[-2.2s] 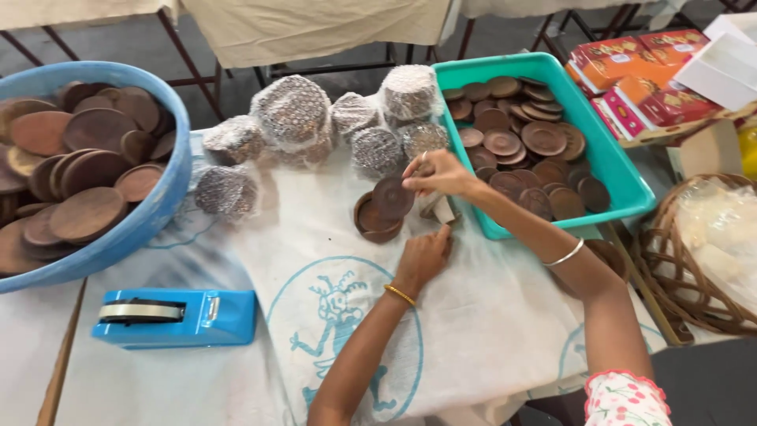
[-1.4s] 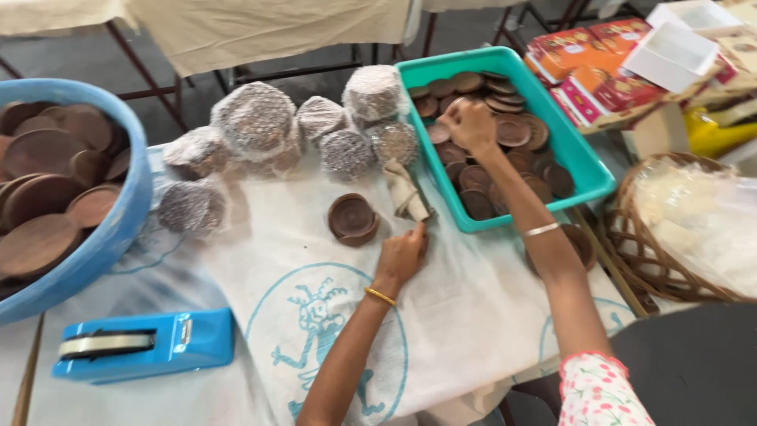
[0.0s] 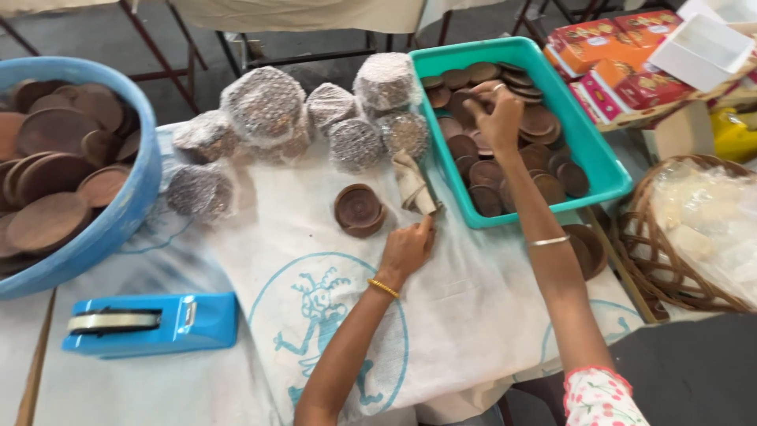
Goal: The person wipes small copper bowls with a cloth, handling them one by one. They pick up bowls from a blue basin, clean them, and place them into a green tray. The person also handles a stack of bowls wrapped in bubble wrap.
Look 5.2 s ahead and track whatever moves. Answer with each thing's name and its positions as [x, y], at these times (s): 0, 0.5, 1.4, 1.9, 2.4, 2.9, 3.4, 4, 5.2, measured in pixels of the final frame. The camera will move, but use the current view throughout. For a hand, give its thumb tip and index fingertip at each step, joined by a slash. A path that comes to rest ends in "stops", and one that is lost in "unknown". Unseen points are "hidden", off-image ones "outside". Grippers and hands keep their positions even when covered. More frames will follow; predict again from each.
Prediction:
beige wiping cloth: [412, 183] [412, 183] [412, 183] [412, 183] [412, 183] [412, 183] [412, 183] [407, 204] [326, 184]
round brown coaster: hidden hidden hidden hidden [360, 218] [332, 180] [275, 198] hidden [314, 179]
round brown coaster: [471, 106] [355, 204] [349, 201] [347, 205] [381, 202] [429, 244] [430, 254] stops
left hand: [431, 230]/[427, 227] [429, 232]/[427, 230] [433, 231]/[431, 220] [435, 230]/[431, 217] [434, 231]/[430, 216] [339, 166]/[335, 169] [293, 162]/[290, 164] [330, 195]/[307, 175] [315, 165]/[313, 146]
right hand: [465, 102]/[475, 90] [358, 196]/[365, 178] [336, 222]/[369, 164] [350, 229]/[359, 161] [382, 220]/[372, 148] [416, 247]/[423, 202] [364, 217]/[380, 171] [346, 209]/[351, 173] [322, 179]/[329, 167]

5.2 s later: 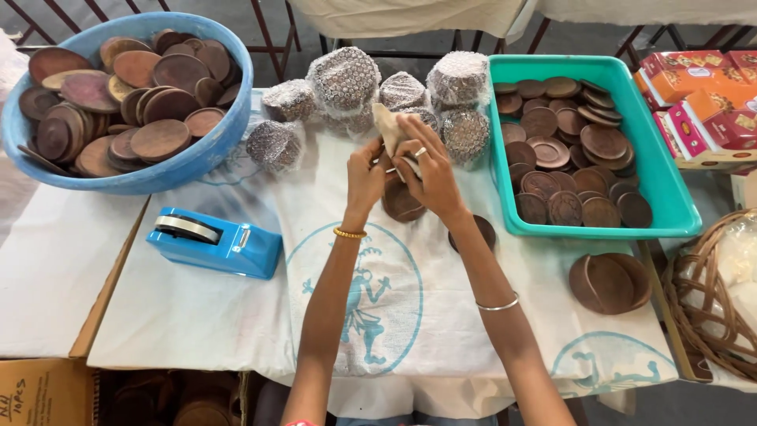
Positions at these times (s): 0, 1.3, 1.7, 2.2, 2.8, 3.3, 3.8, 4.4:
beige wiping cloth: [393, 134] [439, 137] [424, 128] [426, 130] [455, 116] [396, 161] [390, 154] [409, 166]
round brown coaster: [386, 156] [405, 143] [413, 152] [411, 148] [405, 139] [400, 158] [390, 161] [398, 154]
left hand: [389, 148]/[391, 130] [392, 144]/[389, 124] [399, 147]/[399, 127] [398, 146]/[398, 124] [384, 140]/[383, 121] [368, 139]/[405, 130] stops
right hand: [393, 158]/[401, 149] [435, 154]/[430, 145] [422, 146]/[418, 137] [422, 152]/[415, 146] [440, 135]/[441, 129] [393, 171]/[391, 148] [397, 180]/[391, 174] [409, 182]/[391, 171]

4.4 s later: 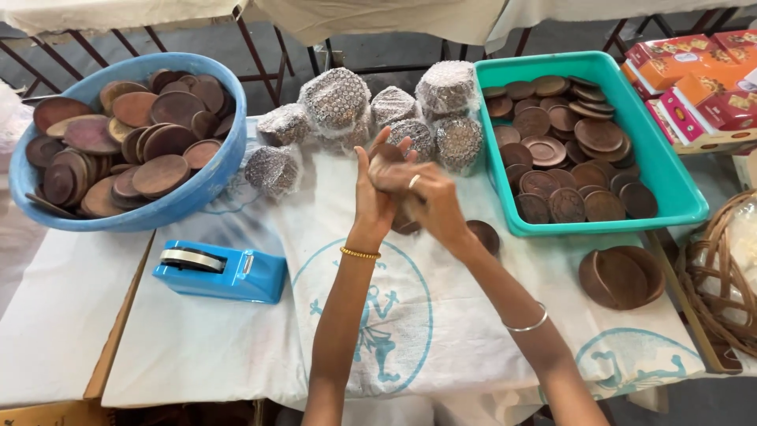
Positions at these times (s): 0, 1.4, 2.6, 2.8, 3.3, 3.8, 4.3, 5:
beige wiping cloth: [388, 175] [392, 171] [373, 190] [391, 179] [383, 182] [404, 181] [443, 169] [405, 193]
round brown coaster: [388, 163] [389, 186] [374, 178] [375, 178] [381, 184] [394, 183] [400, 182] [389, 172]
left hand: [358, 149]/[392, 132] [354, 157]/[399, 144] [326, 158]/[374, 154] [323, 157]/[378, 153] [344, 155]/[402, 148] [361, 154]/[404, 151] [410, 197]/[415, 165] [393, 171]/[390, 160]
right hand: [404, 189]/[385, 180] [396, 189]/[388, 172] [386, 201]/[374, 197] [396, 181]/[384, 171] [384, 191]/[378, 179] [401, 172]/[399, 162] [447, 145]/[450, 134] [406, 169]/[404, 153]

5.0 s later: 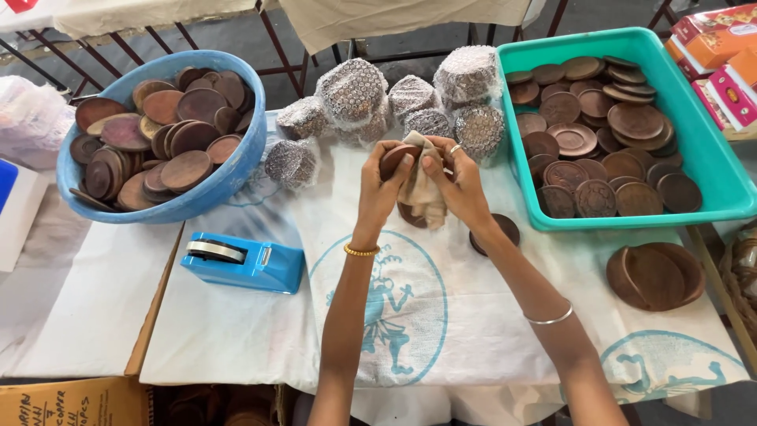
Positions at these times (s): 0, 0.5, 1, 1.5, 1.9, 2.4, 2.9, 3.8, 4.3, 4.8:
beige wiping cloth: [423, 183] [406, 164] [423, 181] [415, 202] [516, 142] [530, 140] [525, 143] [539, 140] [541, 139] [511, 129]
round brown coaster: [400, 163] [395, 174] [414, 143] [392, 139] [396, 155] [415, 196] stops
round brown coaster: hidden hidden hidden hidden hidden hidden hidden [481, 228] [480, 230] [442, 162]
round brown coaster: [496, 234] [496, 234] [496, 234] [496, 234] [496, 234] [496, 234] [496, 234] [529, 258] [541, 272] [541, 272]
left hand: [413, 161]/[409, 149] [406, 177]/[410, 162] [400, 154]/[399, 142] [378, 145]/[379, 136] [404, 159]/[406, 147] [408, 206]/[420, 200] [406, 215]/[429, 200] [518, 300]/[533, 242] [475, 258]/[486, 206] [457, 187]/[442, 140]
right hand: [424, 159]/[423, 142] [411, 177]/[403, 153] [437, 149]/[433, 137] [416, 181]/[416, 169] [525, 112]/[536, 98] [539, 111]/[554, 93] [530, 116]/[549, 95] [548, 117]/[568, 95] [553, 116]/[573, 92] [510, 117]/[529, 92]

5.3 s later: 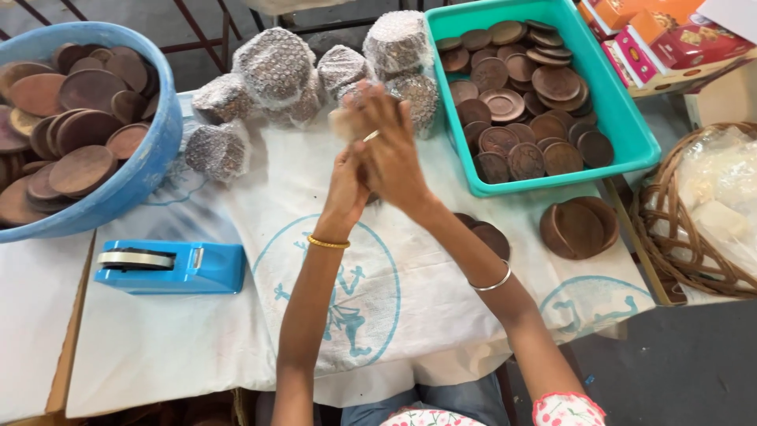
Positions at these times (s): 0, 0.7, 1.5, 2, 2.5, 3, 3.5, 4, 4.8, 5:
beige wiping cloth: [349, 121] [374, 93] [363, 117] [374, 159] [373, 148] [378, 147] [386, 139] [373, 146] [389, 155] [366, 129]
round brown coaster: [373, 136] [361, 125] [361, 133] [347, 117] [364, 150] [369, 145] [369, 135] [367, 157] [365, 133] [363, 152]
left hand: [358, 143]/[375, 134] [345, 133]/[363, 148] [342, 133]/[368, 139] [315, 125]/[348, 123] [349, 137]/[373, 146] [349, 136]/[373, 145] [347, 131]/[373, 142] [366, 152]/[368, 130] [346, 134]/[347, 121] [355, 144]/[355, 131]
right hand: [362, 136]/[352, 95] [375, 124]/[371, 84] [369, 134]/[362, 115] [376, 135]/[370, 110] [369, 146]/[359, 130] [375, 143]/[364, 126] [382, 136]/[374, 118] [374, 143]/[363, 124] [397, 116]/[387, 116] [380, 133]/[375, 119]

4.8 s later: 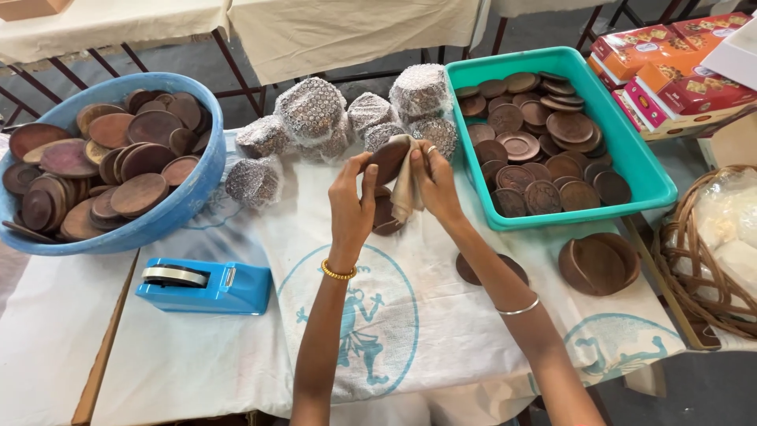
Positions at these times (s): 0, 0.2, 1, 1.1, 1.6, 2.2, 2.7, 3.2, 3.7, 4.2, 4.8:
beige wiping cloth: [406, 183] [386, 159] [403, 176] [398, 174] [401, 177] [362, 197] [372, 212] [375, 214] [388, 204] [379, 224] [379, 234]
round brown coaster: [386, 162] [382, 179] [384, 165] [381, 174] [381, 161] [352, 168] [363, 177] [361, 177] [368, 187] [384, 184] [361, 178]
left hand: [369, 163]/[370, 153] [376, 173]/[376, 161] [369, 169]/[368, 156] [373, 174]/[370, 159] [365, 171]/[361, 156] [331, 160]/[357, 141] [319, 165]/[384, 155] [329, 161]/[380, 152] [340, 161]/[391, 157] [356, 165]/[401, 163] [333, 161]/[375, 156]
right hand: [413, 150]/[404, 151] [398, 163]/[394, 151] [410, 150]/[402, 143] [404, 155]/[404, 136] [411, 159]/[409, 137] [363, 197]/[360, 176] [369, 196]/[359, 176] [375, 198]/[365, 182] [381, 181]/[374, 159] [368, 197]/[357, 183] [366, 211]/[356, 200]

